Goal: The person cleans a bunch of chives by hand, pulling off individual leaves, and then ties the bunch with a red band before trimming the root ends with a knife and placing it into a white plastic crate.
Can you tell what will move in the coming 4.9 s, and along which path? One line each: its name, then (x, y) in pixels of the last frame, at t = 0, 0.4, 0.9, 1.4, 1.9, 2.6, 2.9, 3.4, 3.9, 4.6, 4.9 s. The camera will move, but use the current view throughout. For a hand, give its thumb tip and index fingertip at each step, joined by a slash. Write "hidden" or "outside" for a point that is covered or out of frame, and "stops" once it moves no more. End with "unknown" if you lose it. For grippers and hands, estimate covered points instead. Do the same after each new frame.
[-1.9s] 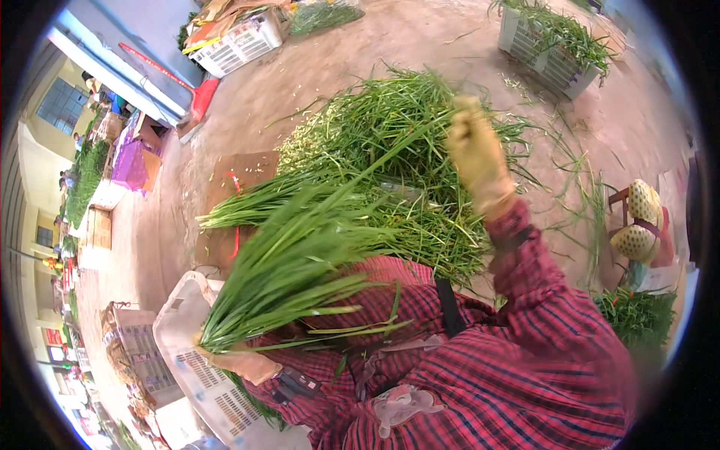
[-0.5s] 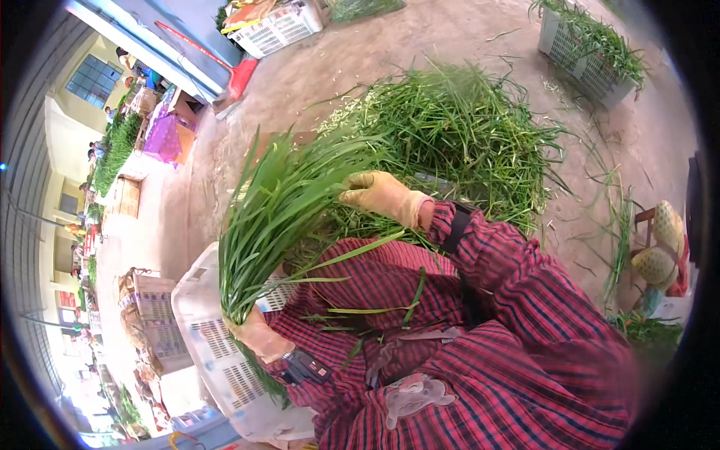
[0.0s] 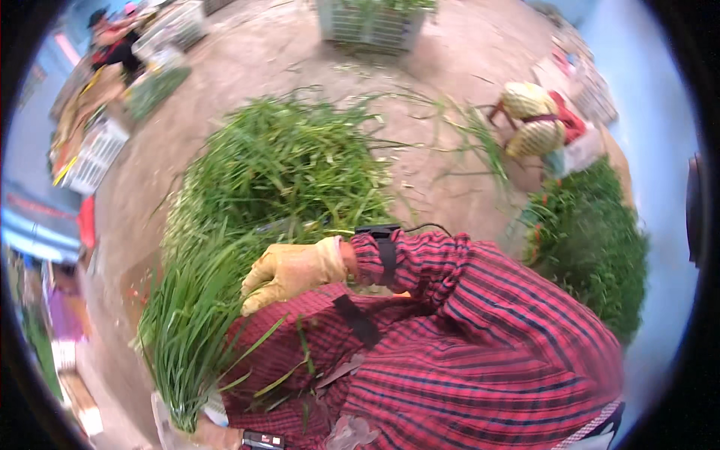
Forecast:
bunch of green chives: (193, 326) (188, 312) (184, 299) (180, 287) (218, 305) (153, 298) (147, 298) (143, 314) (148, 306) (158, 359) (199, 362)
right hand: (253, 315)/(249, 300) (376, 225)/(364, 219) (451, 182)/(451, 175) (237, 265)/(237, 263) (314, 242)/(307, 233) (454, 190)/(452, 188) (330, 202)/(319, 196) (212, 283)/(211, 272) (192, 333)/(185, 324) (225, 311)/(188, 290) (217, 371)/(184, 350)

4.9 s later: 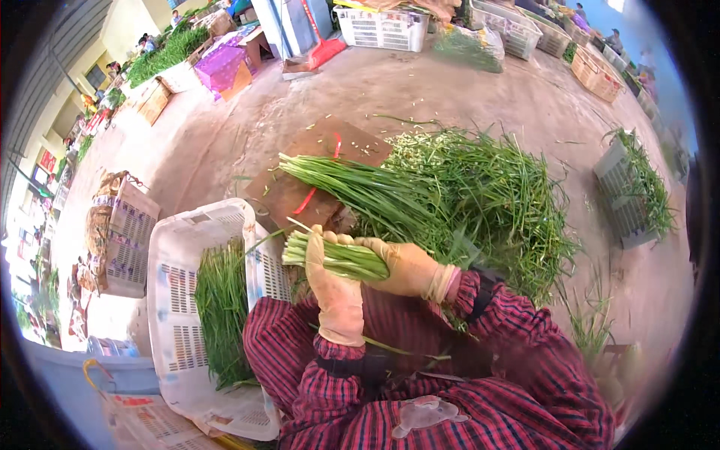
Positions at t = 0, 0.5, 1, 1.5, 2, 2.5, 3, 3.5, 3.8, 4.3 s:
bunch of green chives: (358, 259) (342, 176) (365, 170) stops
bunch of green chives: hidden hidden hidden (260, 284) (262, 275) (260, 270) (258, 274) (258, 270) (246, 283) (234, 313)
left hand: (306, 233)/(318, 223) (283, 232)/(291, 221) (195, 329)/(194, 320) (244, 273)/(217, 269) (267, 258)/(242, 258) (276, 258)/(252, 254) (281, 261)/(258, 255) (276, 262)/(258, 258) (255, 280)/(243, 273) (244, 309)/(229, 300)
right hand: (365, 283)/(358, 237) (332, 170)/(341, 140) (295, 233)/(286, 216) (338, 261)/(331, 253) (350, 265)/(345, 259) (352, 270)/(348, 265) (349, 273)/(345, 269) (338, 276)/(335, 272) (329, 258)/(326, 253) (258, 268)/(249, 246)

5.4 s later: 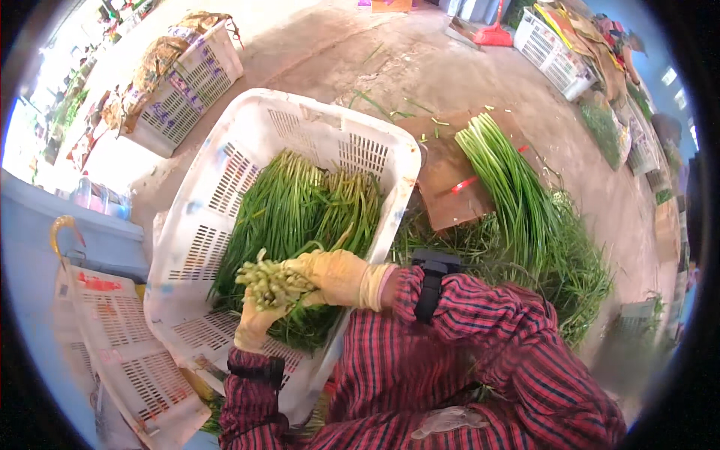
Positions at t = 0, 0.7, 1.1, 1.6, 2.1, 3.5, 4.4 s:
bunch of green chives: (287, 295) (409, 411) (528, 388) (556, 376) (545, 374) (527, 316) (491, 316)
knife with a broad steel blade: hidden (534, 317) (534, 317) (534, 317) (534, 317) (516, 307) (524, 326)
left hand: (280, 289)/(281, 266) (361, 356)/(347, 249) (496, 342)/(528, 286) (514, 361)/(553, 290) (486, 366)/(505, 306) (520, 321)/(525, 300) (486, 316)/(492, 298)
right hand: (306, 303)/(287, 267) (394, 391)/(394, 302) (509, 375)/(532, 287) (548, 338)/(562, 288) (554, 330)/(562, 275) (506, 332)/(514, 326) (507, 352)/(513, 345)

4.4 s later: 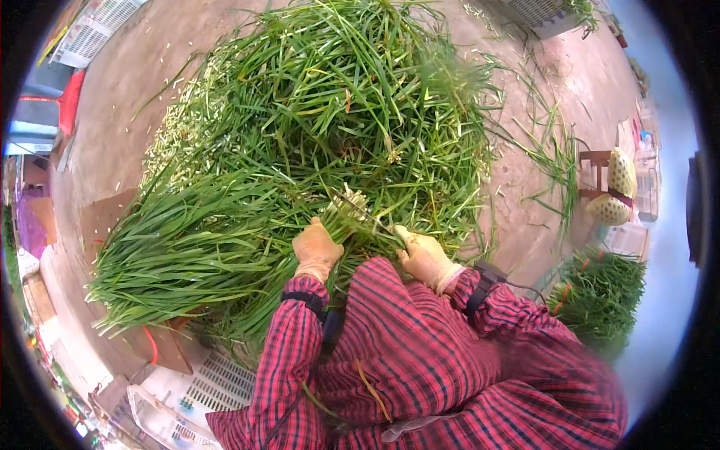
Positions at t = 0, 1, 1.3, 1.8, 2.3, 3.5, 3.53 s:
bunch of green chives: (335, 242) (335, 245) (335, 244) (320, 263) (291, 311) outside outside
knife with a broad steel blade: (364, 213) (348, 206) (352, 206) (372, 199) (381, 72) stops
left hand: (335, 245)/(314, 226) (337, 246)/(314, 227) (337, 245)/(312, 224) (329, 260)/(308, 233) (310, 302)/(287, 270) outside outside
right hand: (394, 250)/(392, 229) (368, 228)/(367, 217) (379, 223)/(376, 217) (399, 234)/(402, 213) (392, 201)/(398, 152) outside outside

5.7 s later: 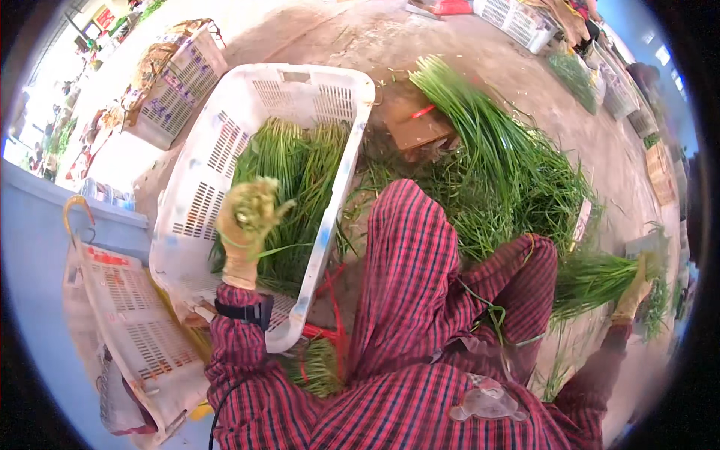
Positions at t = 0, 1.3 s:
bunch of green chives: (596, 281) (612, 274)
left hand: (249, 206)/(257, 187) (289, 140)/(279, 110)
right hand: (644, 257)/(646, 252) (651, 275)/(654, 274)

